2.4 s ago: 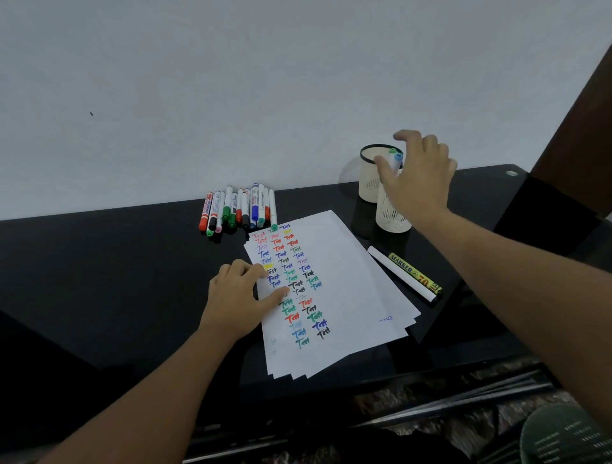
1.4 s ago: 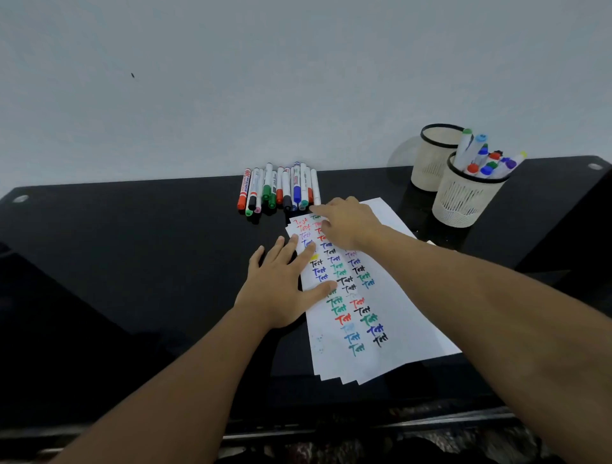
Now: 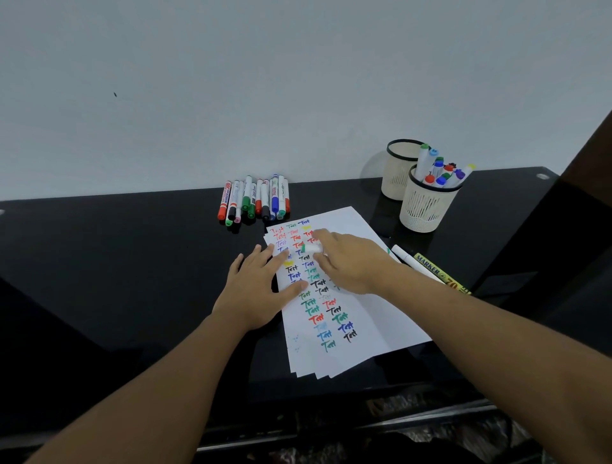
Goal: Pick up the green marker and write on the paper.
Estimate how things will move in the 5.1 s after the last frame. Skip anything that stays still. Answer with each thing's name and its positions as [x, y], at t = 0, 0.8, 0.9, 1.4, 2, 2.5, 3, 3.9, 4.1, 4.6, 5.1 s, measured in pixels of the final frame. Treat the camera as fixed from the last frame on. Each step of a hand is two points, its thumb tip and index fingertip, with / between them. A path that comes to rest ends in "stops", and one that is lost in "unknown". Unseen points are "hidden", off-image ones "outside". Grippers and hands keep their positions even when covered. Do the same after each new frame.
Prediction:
white marker with green ends: [346, 251] [340, 249] [343, 239] [382, 256] [388, 284] [385, 283] [384, 284] [388, 283] [387, 284] [387, 284] [394, 287]
left hand: [304, 280]/[287, 247] [286, 273]/[283, 264] [285, 274]/[283, 261] [297, 283]/[301, 266] [302, 287]/[301, 267] [303, 287]/[301, 267] [301, 286]/[300, 266] [302, 287]/[301, 267] [302, 286]/[300, 267] [302, 286]/[300, 265] [288, 276]/[281, 252]
right hand: [315, 252]/[311, 235] [327, 252]/[317, 235] [342, 246]/[324, 244] [360, 257]/[352, 261] [359, 281]/[359, 282] [359, 282]/[356, 287] [360, 283]/[357, 285] [366, 282]/[362, 287] [364, 283]/[363, 289] [365, 281]/[364, 287] [371, 275]/[367, 270]

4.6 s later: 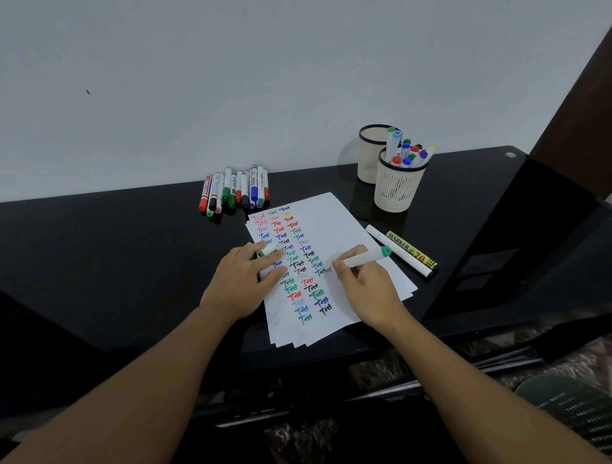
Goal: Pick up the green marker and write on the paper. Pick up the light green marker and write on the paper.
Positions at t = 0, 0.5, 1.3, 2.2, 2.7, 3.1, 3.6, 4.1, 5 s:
white marker with green ends: [359, 259] [363, 261] [318, 245] [290, 251] [306, 244] [323, 256] [341, 188] [385, 113] [388, 146]
left hand: [280, 267]/[279, 249] [268, 259]/[260, 237] [260, 254]/[263, 245] [269, 259]/[263, 225] [279, 265]/[268, 248] [279, 265]/[268, 247] [281, 249]/[273, 235] stops
right hand: [338, 258]/[338, 263] [342, 251]/[338, 247] [313, 250]/[309, 240] [287, 256]/[276, 232] [300, 249]/[288, 224] [313, 235]/[293, 230] [331, 189]/[331, 192] [376, 125]/[389, 120] [380, 151]/[396, 154]

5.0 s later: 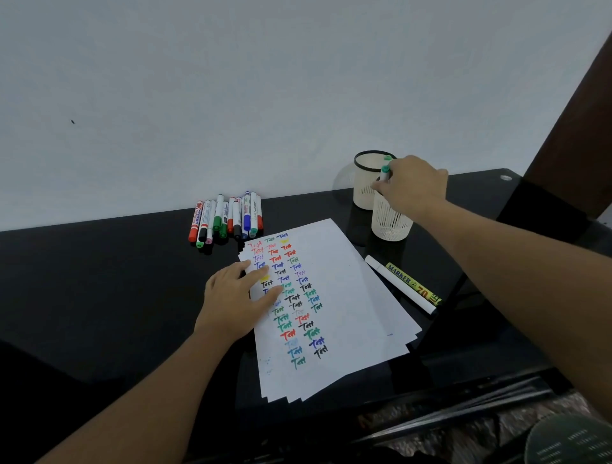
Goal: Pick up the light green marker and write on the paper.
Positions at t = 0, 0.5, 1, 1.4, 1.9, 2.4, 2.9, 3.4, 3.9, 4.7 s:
white light green marker: [253, 214] [253, 214] [253, 214] [252, 213] [252, 229] [306, 273] [321, 263] [327, 285] [354, 297] [361, 303]
left hand: [276, 286]/[265, 264] [273, 283]/[259, 261] [270, 282]/[257, 266] [270, 282]/[258, 265] [269, 281]/[258, 265] [273, 285]/[262, 263] [267, 284]/[261, 267] [287, 295]/[282, 263] [287, 307]/[284, 278] [289, 308]/[284, 278]
right hand: [376, 180]/[393, 183] [317, 208]/[321, 208] [271, 245]/[255, 223] [267, 229]/[247, 221] [265, 230]/[251, 216] [287, 271]/[279, 259] [315, 262]/[301, 248] [329, 285]/[333, 276] [328, 292]/[325, 287] [333, 303]/[332, 307]

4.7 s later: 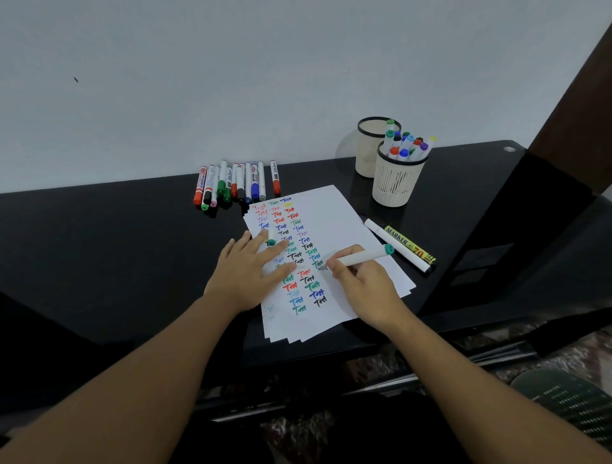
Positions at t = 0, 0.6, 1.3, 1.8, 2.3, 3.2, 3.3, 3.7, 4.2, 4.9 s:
white light green marker: [360, 257] [357, 259] [356, 260] [364, 258] [363, 257] [371, 255] [373, 257] [336, 258] [329, 231] [321, 236]
left hand: [291, 264]/[286, 238] [291, 264]/[286, 238] [292, 264]/[285, 238] [291, 264]/[285, 239] [291, 264]/[285, 238] [290, 261]/[282, 227] [283, 251]/[266, 215] [279, 232]/[267, 230] [273, 236]/[277, 225] [285, 240]/[289, 227]
right hand: [333, 258]/[331, 263] [332, 259]/[331, 264] [331, 262]/[329, 265] [336, 258]/[336, 266] [338, 257]/[338, 262] [343, 251]/[343, 253] [349, 246]/[345, 242] [347, 255]/[336, 226] [328, 233]/[321, 225] [322, 236]/[313, 227]

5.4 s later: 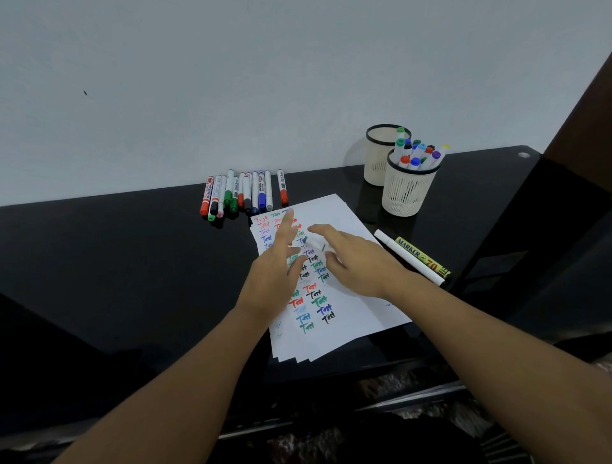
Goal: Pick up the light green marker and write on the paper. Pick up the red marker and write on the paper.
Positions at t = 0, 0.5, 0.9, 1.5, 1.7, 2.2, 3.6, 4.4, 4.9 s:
white light green marker: [325, 247] [373, 232] [408, 221] [398, 233] hidden hidden [426, 251] stops
white marker with red cap: [282, 188] [282, 188] [282, 188] [282, 188] [282, 188] [282, 188] [310, 228] [304, 247] [334, 250]
left hand: [306, 255]/[287, 207] [305, 255]/[289, 240] [305, 255]/[288, 239] [295, 251]/[280, 232] [283, 253]/[270, 230] [284, 253]/[273, 232] [283, 252]/[270, 231] [276, 253]/[277, 235] [277, 255]/[271, 232]
right hand: [326, 250]/[310, 225] [343, 241]/[326, 215] [409, 222]/[407, 217] [399, 222]/[396, 218] [356, 216]/[350, 210] [290, 207]/[273, 190] [297, 226]/[296, 222] [285, 247]/[289, 239] [331, 235]/[313, 237]

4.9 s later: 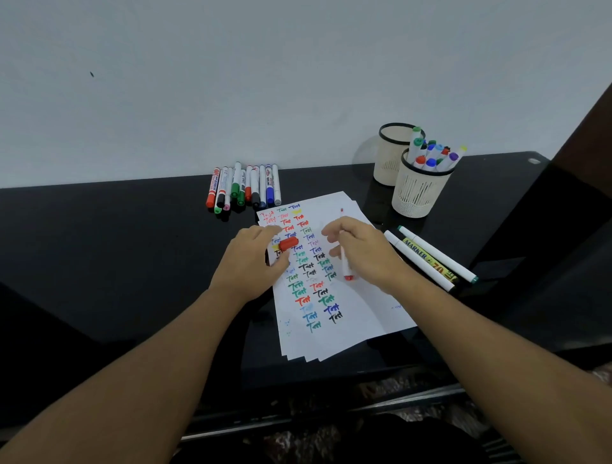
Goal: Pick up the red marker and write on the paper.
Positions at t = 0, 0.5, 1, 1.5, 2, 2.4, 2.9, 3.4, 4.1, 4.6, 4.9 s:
white marker with red cap: [344, 249] [368, 250] [369, 274] [366, 275] [371, 275] [369, 275] [373, 275] [372, 274] [355, 265] [339, 252] [328, 254]
left hand: [286, 251]/[280, 228] [303, 272]/[305, 251] [302, 272]/[301, 250] [301, 272]/[300, 250] [302, 272]/[301, 250] [301, 272]/[300, 250] [302, 272]/[300, 250] [300, 271]/[300, 248] [280, 259]/[281, 235] [278, 257]/[284, 246] [282, 259]/[285, 247]
right hand: [343, 234]/[324, 235] [353, 248]/[343, 254] [350, 271]/[349, 273] [347, 275]/[344, 280] [353, 274]/[350, 280] [353, 274]/[349, 279] [356, 274]/[355, 281] [355, 272]/[353, 278] [343, 287]/[352, 236] [335, 255]/[326, 242] [327, 258]/[317, 245]

